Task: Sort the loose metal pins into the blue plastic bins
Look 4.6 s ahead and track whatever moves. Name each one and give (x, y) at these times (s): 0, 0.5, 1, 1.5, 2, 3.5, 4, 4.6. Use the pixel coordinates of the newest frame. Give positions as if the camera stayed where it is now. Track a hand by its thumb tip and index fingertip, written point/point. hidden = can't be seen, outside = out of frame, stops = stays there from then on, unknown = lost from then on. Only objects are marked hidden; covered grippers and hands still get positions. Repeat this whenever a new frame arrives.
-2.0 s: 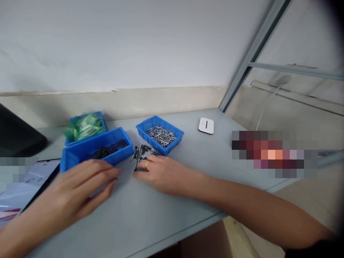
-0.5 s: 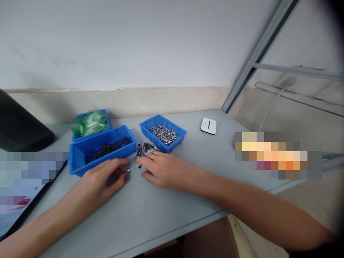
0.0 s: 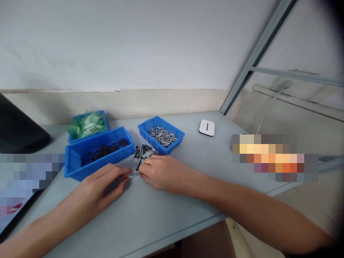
silver metal pin: (129, 176) (128, 175) (129, 181) (124, 179) (124, 180) (125, 180) (129, 184) (131, 186)
left hand: (128, 181)/(132, 177) (128, 180)/(131, 180) (129, 183)/(132, 184) (125, 180)/(128, 182) (123, 182)/(127, 182) (123, 180)/(123, 184) (126, 186)/(125, 193) (129, 186)/(127, 195)
right hand: (141, 174)/(144, 176) (135, 177)/(143, 176) (134, 180)/(143, 178) (134, 180)/(143, 178) (134, 180)/(143, 178) (136, 174)/(139, 173) (135, 178)/(139, 180) (134, 187)/(131, 183)

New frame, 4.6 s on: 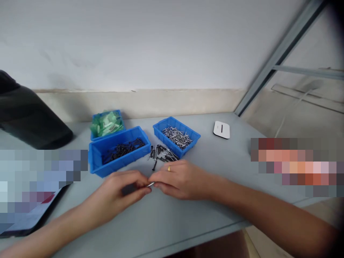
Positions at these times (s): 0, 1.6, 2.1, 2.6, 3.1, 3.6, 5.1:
silver metal pin: (150, 185) hidden hidden hidden (142, 169) (135, 169) (134, 167)
left hand: (149, 185)/(147, 193) (148, 184)/(146, 191) (149, 187)/(150, 188) (147, 186)/(146, 191) (139, 170)/(139, 176) (139, 171)/(139, 174) (139, 169)/(141, 170)

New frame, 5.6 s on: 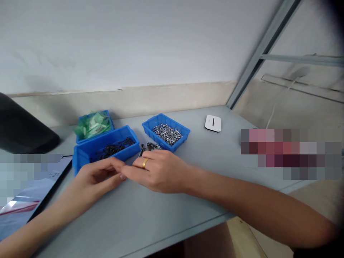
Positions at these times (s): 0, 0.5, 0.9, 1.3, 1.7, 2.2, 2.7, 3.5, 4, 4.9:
silver metal pin: (121, 169) (124, 170) (126, 166) (128, 162) (134, 150) hidden hidden hidden hidden hidden
black screw: (144, 164) (144, 164) (144, 164) (144, 164) (144, 164) (144, 164) (143, 162) (139, 158) (137, 156) (135, 158)
left hand: (125, 173)/(126, 178) (124, 172)/(124, 175) (128, 172)/(126, 177) (126, 167)/(123, 174) (128, 171)/(130, 174) (140, 171)/(141, 163) (143, 165)/(138, 167) (141, 162)/(137, 165) unknown
right hand: (134, 168)/(125, 170) (128, 174)/(141, 175) (136, 165)/(128, 167) (135, 161)/(142, 165) (141, 150)/(148, 152) (158, 124)/(155, 125) (146, 162)/(146, 164) (146, 152)/(148, 157) (141, 156)/(145, 158) (140, 159)/(143, 161)

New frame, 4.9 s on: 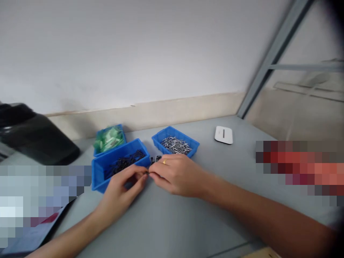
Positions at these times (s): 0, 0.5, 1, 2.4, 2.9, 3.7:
black screw: (147, 173) (152, 167) (150, 171) (150, 174) hidden hidden
left hand: (148, 175)/(150, 177) (148, 175)/(148, 173) (145, 176)/(142, 177) (146, 179)/(148, 184) (123, 157)/(124, 150) (155, 186)/(155, 181)
right hand: (152, 174)/(155, 176) (152, 172)/(154, 170) (152, 171)/(147, 166) (151, 174)/(153, 171) (159, 176)/(159, 177) (159, 165)/(158, 167)

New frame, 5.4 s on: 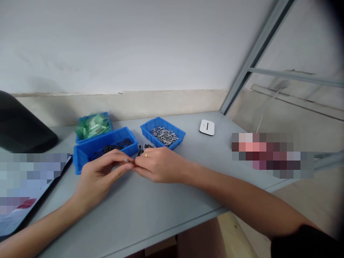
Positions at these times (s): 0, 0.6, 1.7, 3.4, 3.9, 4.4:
left hand: (131, 159)/(130, 163) (136, 166)/(136, 170) (140, 171)/(139, 173) (137, 170)/(140, 171) (134, 169)/(137, 173) unknown
right hand: (130, 169)/(140, 168) (132, 168)/(133, 163) (134, 170)/(136, 167) (136, 167)/(133, 163) (141, 170)/(129, 169) (141, 169)/(130, 170)

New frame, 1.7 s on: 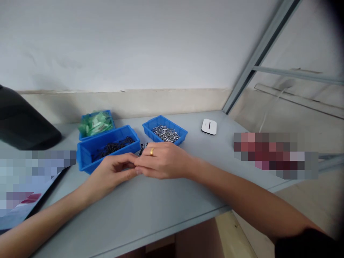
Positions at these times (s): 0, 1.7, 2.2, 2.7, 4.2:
silver metal pin: hidden hidden (127, 165) hidden (136, 172)
right hand: (135, 168)/(138, 165) (138, 165)/(135, 161) (142, 168)/(131, 167) (142, 167)/(131, 167) (144, 172)/(137, 172)

